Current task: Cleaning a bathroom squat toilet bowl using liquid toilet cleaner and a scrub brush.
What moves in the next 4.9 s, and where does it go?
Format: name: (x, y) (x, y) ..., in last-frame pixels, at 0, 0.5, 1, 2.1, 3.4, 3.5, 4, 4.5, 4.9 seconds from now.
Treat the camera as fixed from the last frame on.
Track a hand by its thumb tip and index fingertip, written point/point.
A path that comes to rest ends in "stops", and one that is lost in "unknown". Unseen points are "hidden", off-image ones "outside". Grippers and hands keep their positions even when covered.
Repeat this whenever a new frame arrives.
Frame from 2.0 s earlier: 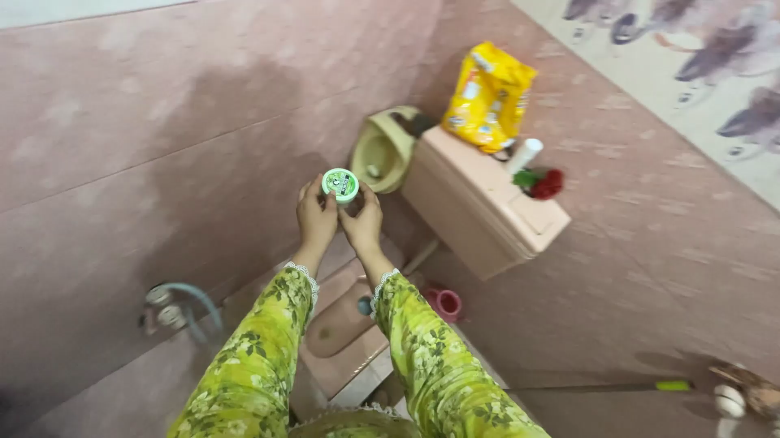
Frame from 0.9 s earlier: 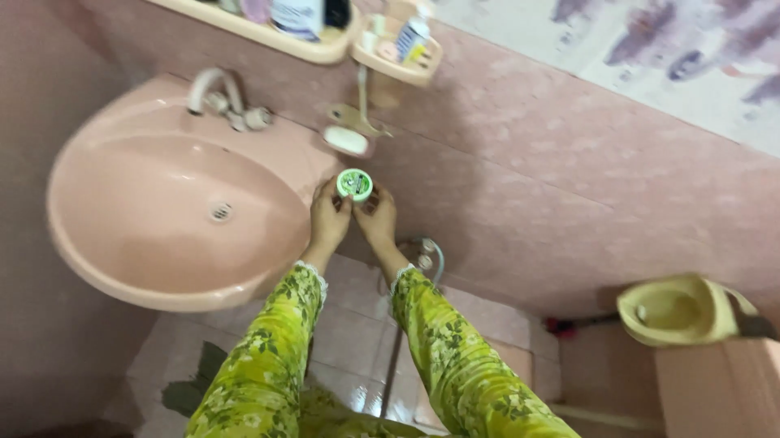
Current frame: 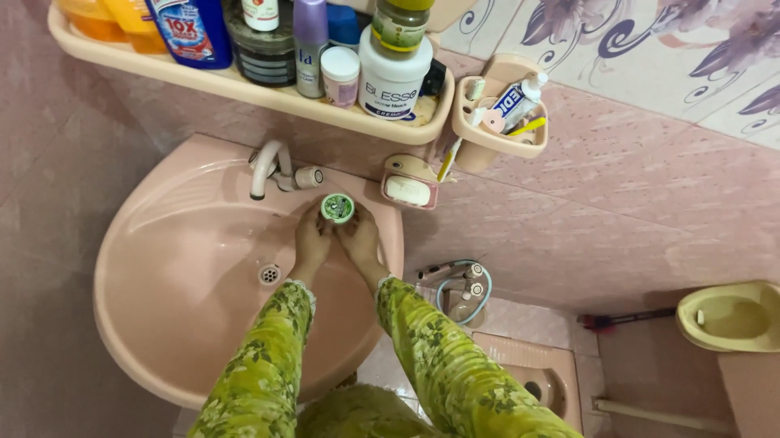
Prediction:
slim white bottle: outside outside outside outside outside outside outside (720, 336) (561, 306)
left hand: (330, 221)/(324, 197) (326, 225)/(315, 205) (468, 256)/(471, 238) outside outside outside outside (693, 336)/(684, 316) (546, 309)/(536, 291)
right hand: (335, 222)/(353, 201) (341, 229)/(365, 197) (474, 270)/(493, 249) outside outside outside outside (694, 341)/(706, 324) (545, 315)/(554, 293)

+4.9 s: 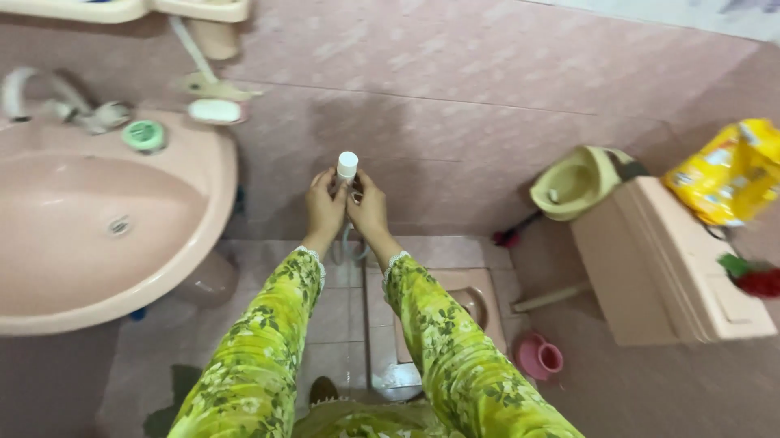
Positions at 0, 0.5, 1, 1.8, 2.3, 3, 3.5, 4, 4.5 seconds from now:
slim white bottle: (346, 170) (202, 173) (157, 134) (168, 124) (166, 120) (165, 124) (165, 124) hidden hidden
left hand: (345, 181)/(336, 167) (211, 184)/(196, 166) (167, 147)/(151, 132) (174, 138)/(163, 125) (166, 133)/(158, 120) (224, 149)/(229, 137) (362, 211)/(366, 197) (481, 317)/(492, 294) (584, 375)/(594, 350)
right hand: (345, 187)/(353, 167) (216, 193)/(216, 165) (172, 157)/(169, 126) (182, 141)/(181, 120) (183, 137)/(184, 117) (237, 154)/(248, 134) (365, 213)/(382, 198) (481, 317)/(506, 306) (582, 375)/(611, 365)

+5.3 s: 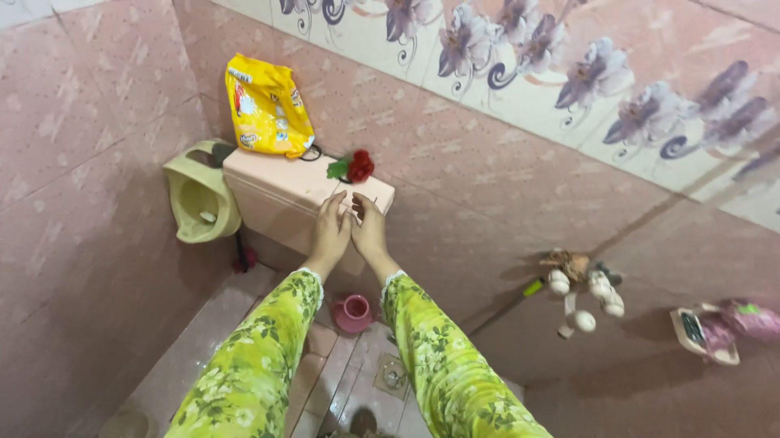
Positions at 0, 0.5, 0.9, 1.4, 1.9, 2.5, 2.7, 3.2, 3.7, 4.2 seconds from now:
artificial red rose with leaves and black loops: (353, 167) (341, 166) (338, 167) (339, 172) (339, 169) (336, 173) (336, 172) (337, 175) (339, 173) (350, 169)
left hand: (348, 212)/(344, 192) (334, 178)/(331, 167) (324, 171)/(314, 158) (320, 173)/(318, 171) (322, 176)/(319, 172) (317, 174)/(317, 174) (332, 175)/(323, 174) (330, 182)/(324, 178) (329, 171)/(326, 171) (343, 167)/(341, 171)
right hand: (350, 211)/(355, 192) (338, 177)/(341, 158) (337, 175)/(340, 152) (347, 179)/(345, 179) (345, 169)/(346, 163) (345, 174)/(344, 168) (346, 173)/(345, 169) (347, 174)/(347, 167) (341, 171)/(343, 168) (350, 168)/(351, 167)

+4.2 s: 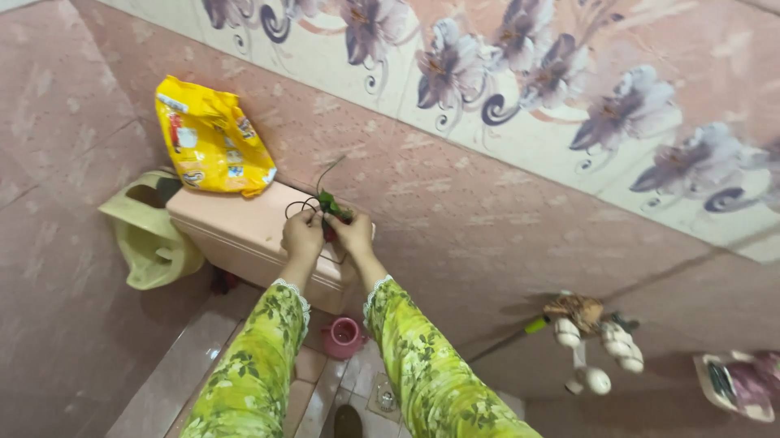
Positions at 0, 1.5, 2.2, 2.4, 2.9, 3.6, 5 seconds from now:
artificial red rose with leaves and black loops: (330, 209) (487, 276) (492, 266) (515, 268) (557, 267) (637, 256) outside
left hand: (319, 213)/(317, 215) (476, 272)/(473, 263) (480, 265)/(477, 256) (503, 267)/(499, 259) (546, 267)/(543, 258) (625, 255)/(622, 246) outside
right hand: (327, 214)/(329, 211) (483, 281)/(482, 282) (487, 273)/(487, 274) (510, 275)/(512, 274) (551, 274)/(554, 273) (629, 261)/(630, 260) outside

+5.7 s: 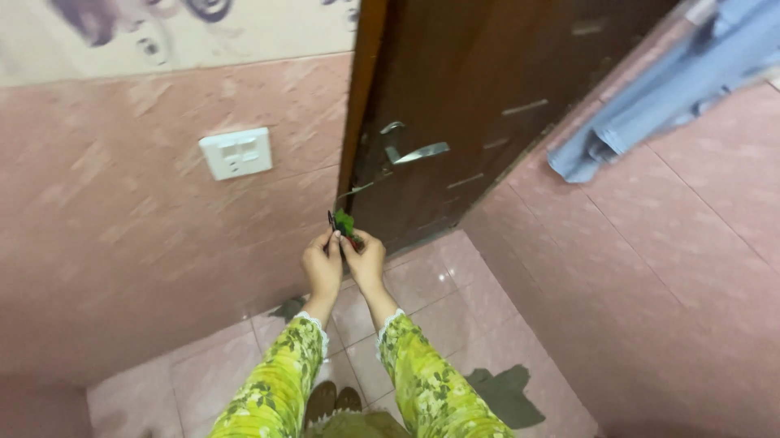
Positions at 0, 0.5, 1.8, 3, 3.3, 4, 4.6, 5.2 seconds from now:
artificial red rose with leaves and black loops: (346, 227) (467, 242) outside outside outside outside outside outside
left hand: (335, 234)/(332, 228) (459, 246)/(456, 237) outside outside outside outside outside outside
right hand: (343, 236)/(347, 229) (461, 253)/(461, 248) outside outside outside outside outside outside

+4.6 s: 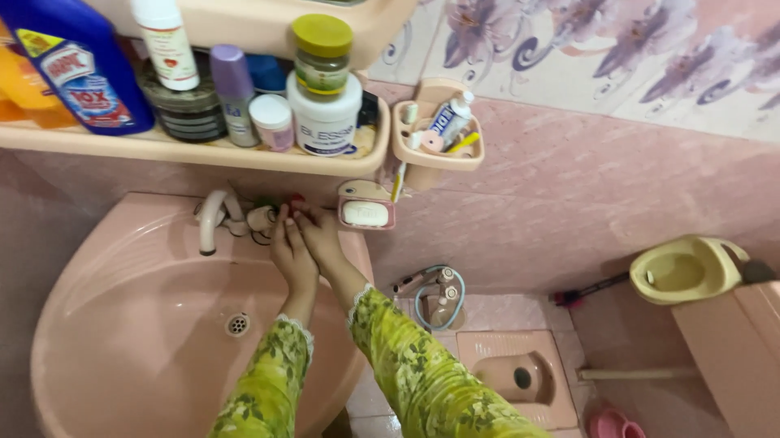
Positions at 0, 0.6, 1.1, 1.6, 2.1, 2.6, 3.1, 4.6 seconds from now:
dark scouring pad: (756, 271) (756, 271) (756, 271) (756, 271) (756, 271) (756, 271) hidden (772, 235)
left hand: (290, 221)/(286, 206) (455, 278)/(460, 258) (638, 369)/(644, 356) (703, 357)/(710, 347) (692, 274)/(697, 268) (711, 235)/(717, 227) (686, 229)/(696, 215) (737, 248)/(748, 230)
right hand: (296, 214)/(291, 206) (457, 272)/(452, 258) (643, 372)/(636, 355) (712, 361)/(707, 348) (701, 277)/(695, 271) (712, 238)/(713, 232) (689, 232)/(693, 220) (749, 251)/(770, 232)

